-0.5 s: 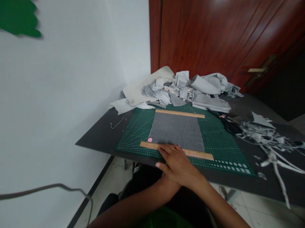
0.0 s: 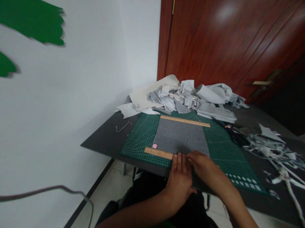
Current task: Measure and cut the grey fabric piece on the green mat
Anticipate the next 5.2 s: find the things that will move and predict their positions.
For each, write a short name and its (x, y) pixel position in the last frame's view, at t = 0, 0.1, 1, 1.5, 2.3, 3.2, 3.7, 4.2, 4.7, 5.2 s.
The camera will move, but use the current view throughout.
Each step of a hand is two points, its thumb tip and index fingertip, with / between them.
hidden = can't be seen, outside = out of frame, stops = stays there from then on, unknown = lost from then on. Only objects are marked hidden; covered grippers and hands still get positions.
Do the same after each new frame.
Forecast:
grey fabric piece: (182, 137) (182, 137) (182, 137) (182, 137) (180, 140) (180, 151) (182, 152) (182, 152) (183, 154) (180, 155)
long wooden ruler: (172, 156) (172, 156) (178, 158) (177, 158) (189, 143) (199, 140) (209, 143) (207, 146) (209, 145) (187, 146)
short wooden ruler: (185, 121) (185, 121) (185, 121) (185, 121) (185, 121) (190, 130) (196, 134) (196, 132) (196, 132) (182, 145)
pink tailor's chalk: (154, 146) (154, 146) (153, 143) (149, 135) (143, 139) stops
left hand: (198, 191)/(189, 160) (198, 191)/(189, 160) (158, 144)/(158, 143) (149, 135)/(150, 134) (188, 174)/(189, 157) (183, 174)/(179, 153) (180, 180)/(182, 155) (193, 176)/(186, 154) (187, 188)/(187, 158) (185, 178)/(187, 160)
right hand: (191, 159)/(185, 163) (193, 161)/(184, 163) (191, 161)/(188, 162) (191, 161)/(189, 163) (201, 150)/(202, 155) (205, 146)/(205, 144) (218, 148)/(218, 150) (221, 154)/(215, 151) (210, 148)/(213, 149) (194, 151)/(190, 147)

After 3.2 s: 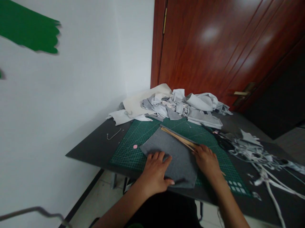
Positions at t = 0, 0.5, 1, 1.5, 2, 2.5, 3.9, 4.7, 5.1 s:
grey fabric piece: (172, 158) (174, 159) (174, 159) (175, 161) (172, 162) (173, 165) (175, 169) (173, 169) (171, 171)
long wooden ruler: (190, 146) (199, 149) (198, 152) (199, 151) (178, 152) (192, 146) (231, 158) stops
short wooden ruler: (181, 137) (187, 141) (186, 139) (186, 139) (173, 151) (172, 151) (180, 152) (184, 142) (172, 153)
left hand: (174, 182)/(171, 160) (171, 188)/(173, 163) (184, 184)/(178, 161) (178, 197)/(179, 165) (176, 186)/(178, 167) (169, 187)/(175, 170) (182, 202)/(176, 162) (180, 178)/(171, 154) (177, 185)/(172, 155)
right hand: (195, 152)/(196, 150) (208, 154)/(208, 156) (210, 159)/(205, 157) (200, 154)/(203, 155) (185, 158)/(182, 154) (196, 150)/(192, 150) (197, 162)/(192, 162) (189, 151)/(188, 137) (178, 160)/(173, 146)

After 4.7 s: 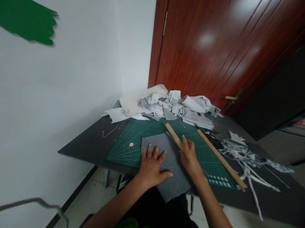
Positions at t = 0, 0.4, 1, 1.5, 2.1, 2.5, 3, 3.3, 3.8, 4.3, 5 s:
grey fabric piece: (168, 167) (166, 168) (168, 170) (163, 171) (170, 172) (172, 172) (172, 172) (172, 172) (173, 171) (171, 172) (167, 178)
short wooden ruler: (178, 141) (167, 151) (183, 159) (161, 152) (177, 152) (178, 155) (176, 151) (170, 150) (167, 145) (168, 150) (167, 158)
left hand: (174, 175)/(166, 152) (170, 180)/(167, 153) (159, 192)/(164, 158) (161, 188)/(167, 162) (158, 158)/(153, 144) (158, 158)/(155, 139) (151, 150)/(151, 151) (149, 150)/(150, 150) (144, 153)/(153, 146) (143, 155)/(152, 150) (147, 157)/(150, 153)
right hand: (183, 150)/(183, 136) (172, 158)/(168, 145) (190, 164)/(188, 161) (173, 165)/(164, 158) (186, 158)/(181, 152) (193, 159)/(182, 152) (198, 155)/(195, 148) (175, 162)/(168, 157) (188, 151)/(188, 145) (198, 155)/(196, 157) (187, 164)/(179, 155)

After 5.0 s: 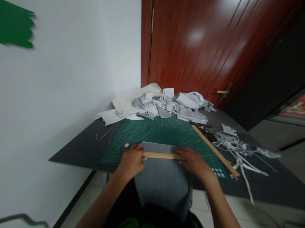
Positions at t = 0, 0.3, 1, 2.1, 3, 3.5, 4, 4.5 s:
short wooden ruler: (163, 156) (164, 151) (163, 149) (162, 154) (159, 153) (160, 153) (163, 155) (162, 154)
left hand: (143, 157)/(146, 153) (143, 150)/(144, 150) (160, 160)/(155, 146) (160, 162)/(157, 152) (157, 162)/(160, 154) stops
right hand: (182, 160)/(175, 152) (187, 154)/(183, 151) (189, 152)/(187, 152) (187, 155)/(187, 155) (191, 155)/(189, 153) stops

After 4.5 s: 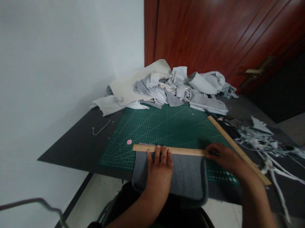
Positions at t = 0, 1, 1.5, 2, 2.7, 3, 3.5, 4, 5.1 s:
pink tailor's chalk: (129, 142) (129, 142) (129, 142) (129, 142) (155, 128) (180, 129) (183, 131) stops
left hand: (167, 162)/(170, 152) (186, 174)/(170, 150) (187, 174)/(171, 154) (177, 169)/(173, 151) (190, 178)/(171, 152) (190, 177)/(171, 151) (186, 176)/(172, 152) (187, 178)/(173, 153) (187, 178)/(174, 154)
right hand: (207, 155)/(206, 152) (206, 150)/(203, 144) outside (124, 160)/(116, 154) (153, 127)/(155, 128) (180, 126)/(180, 125) (181, 126)/(181, 128) (179, 128)/(180, 129) (179, 129)/(180, 129)

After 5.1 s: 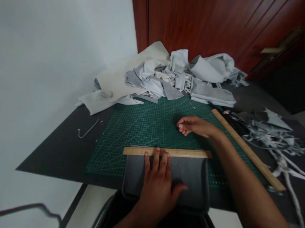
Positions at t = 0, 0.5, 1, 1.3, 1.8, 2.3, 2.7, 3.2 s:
pink tailor's chalk: (181, 129) (180, 129) (179, 132) (189, 143) (196, 147) (194, 148) (195, 149) (207, 149)
left hand: (186, 186)/(172, 156) (188, 188)/(171, 155) (191, 209)/(170, 155) (188, 205)/(170, 154) (186, 201)/(171, 154) (186, 201)/(171, 153) (185, 200)/(171, 153) (187, 202)/(171, 153)
right hand: (178, 128)/(179, 128) (178, 131)/(178, 128) (178, 133)/(179, 133) (189, 144)/(188, 146) (195, 148)/(194, 150) (193, 150)/(191, 151) (194, 151)/(191, 153) (206, 150)/(202, 154)

